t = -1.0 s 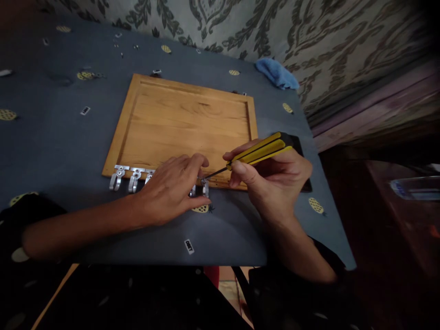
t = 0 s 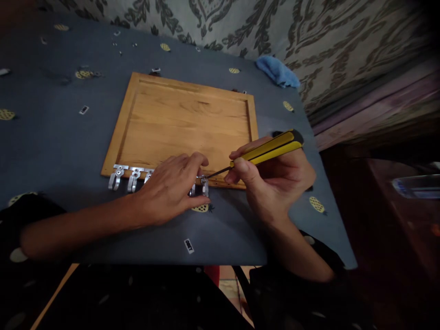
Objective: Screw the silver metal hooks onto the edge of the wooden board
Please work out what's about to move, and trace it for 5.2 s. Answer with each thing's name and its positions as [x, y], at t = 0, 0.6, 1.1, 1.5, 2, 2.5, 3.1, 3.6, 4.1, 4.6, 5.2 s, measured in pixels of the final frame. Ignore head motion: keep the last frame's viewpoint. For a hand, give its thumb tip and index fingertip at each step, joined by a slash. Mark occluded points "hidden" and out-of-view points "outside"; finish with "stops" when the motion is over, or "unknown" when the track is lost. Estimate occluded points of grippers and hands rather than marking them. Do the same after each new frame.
yellow and black screwdriver: [258, 155] [247, 154] [254, 152] [255, 159] [265, 167] [257, 161] [249, 157] [263, 153] [255, 156] stops
right hand: [231, 158]/[242, 160] [228, 164]/[224, 157] [221, 161]/[242, 162] [228, 160]/[246, 169] [232, 167]/[247, 172] [228, 163]/[243, 171] [235, 164]/[228, 153] [242, 156]/[243, 164] [229, 160]/[236, 166] [228, 161]/[234, 166] [229, 160]/[235, 158]

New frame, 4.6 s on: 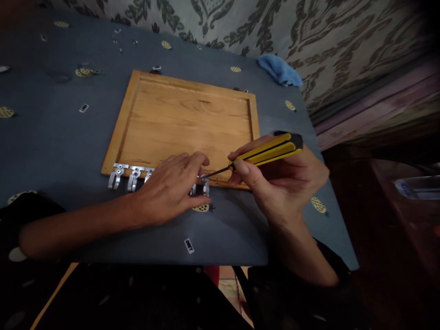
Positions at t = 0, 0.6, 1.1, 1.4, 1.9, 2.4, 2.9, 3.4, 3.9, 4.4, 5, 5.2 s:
yellow and black screwdriver: [258, 157] [260, 155] [266, 154] [261, 156] [259, 157] [253, 154] [257, 162] [257, 171] [266, 166] [261, 163] [259, 157] [259, 156]
right hand: [229, 160]/[236, 166] [231, 159]/[237, 158] [239, 152]/[240, 158] [234, 154]/[238, 162] [228, 161]/[238, 154] [228, 163]/[233, 169] [218, 165]/[237, 174] [216, 172]/[235, 177] [230, 162]/[238, 174] [228, 163]/[240, 173] [226, 159]/[234, 163] [226, 159]/[237, 164]

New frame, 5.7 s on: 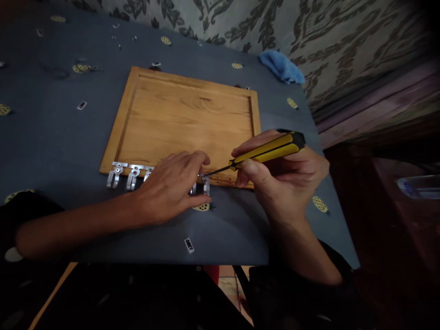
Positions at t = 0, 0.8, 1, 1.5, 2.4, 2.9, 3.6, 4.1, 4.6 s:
right hand: [236, 159]/[238, 167] [240, 160]/[242, 165] [241, 159]/[240, 166] [243, 159]/[237, 152] [236, 164]/[237, 162] [232, 164]/[246, 168] [245, 154]/[242, 169] [238, 165]/[233, 168] [227, 161]/[240, 179]

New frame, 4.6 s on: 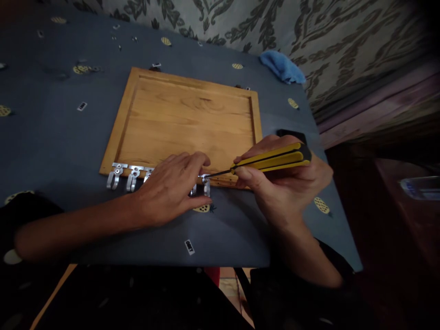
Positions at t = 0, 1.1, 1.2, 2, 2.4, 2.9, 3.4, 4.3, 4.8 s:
yellow and black screwdriver: [262, 162] [265, 156] [264, 158] [259, 163] [256, 154] [258, 161] [267, 157] [254, 154] [258, 160]
right hand: [227, 163]/[241, 181] [241, 156]/[240, 167] [238, 158]/[237, 172] [220, 170]/[234, 172] [226, 166]/[230, 160] [218, 170]/[234, 178] [231, 160]/[237, 173] [235, 162]/[229, 155] [219, 168]/[239, 180]

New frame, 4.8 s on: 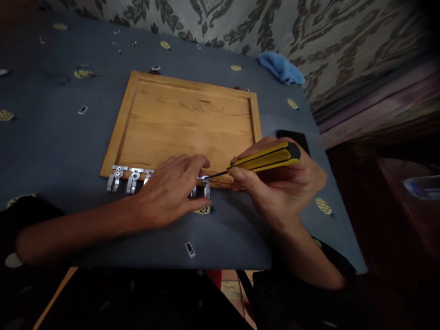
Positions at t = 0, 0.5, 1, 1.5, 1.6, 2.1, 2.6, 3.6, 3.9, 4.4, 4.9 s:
yellow and black screwdriver: [256, 161] [265, 161] [257, 161] [255, 160] [255, 159] [259, 162] [270, 161] [256, 156] [255, 158] [255, 159] [263, 160]
right hand: [218, 170]/[238, 181] [238, 162]/[239, 173] [230, 165]/[233, 170] [232, 167]/[230, 169] [229, 165]/[231, 172] [222, 166]/[236, 177] [241, 160]/[241, 172] [232, 162]/[233, 180] [229, 162]/[232, 180] [228, 161]/[233, 177] [239, 162]/[238, 159]

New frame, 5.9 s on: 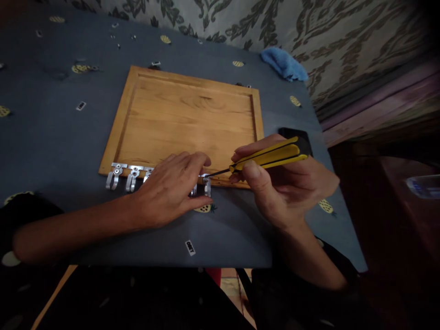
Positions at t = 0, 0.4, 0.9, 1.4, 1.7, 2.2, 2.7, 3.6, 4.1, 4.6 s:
yellow and black screwdriver: [261, 159] [260, 161] [276, 151] [265, 154] [264, 163] [266, 167] [259, 160] [261, 159] [264, 160] [264, 154]
right hand: [236, 164]/[233, 165] [232, 170]/[228, 178] [254, 148]/[247, 155] [237, 156]/[237, 164] [227, 165]/[238, 180] [222, 174]/[238, 179] [232, 170]/[228, 169] [220, 169]/[238, 171] [244, 166]/[245, 157] [240, 158]/[245, 152]

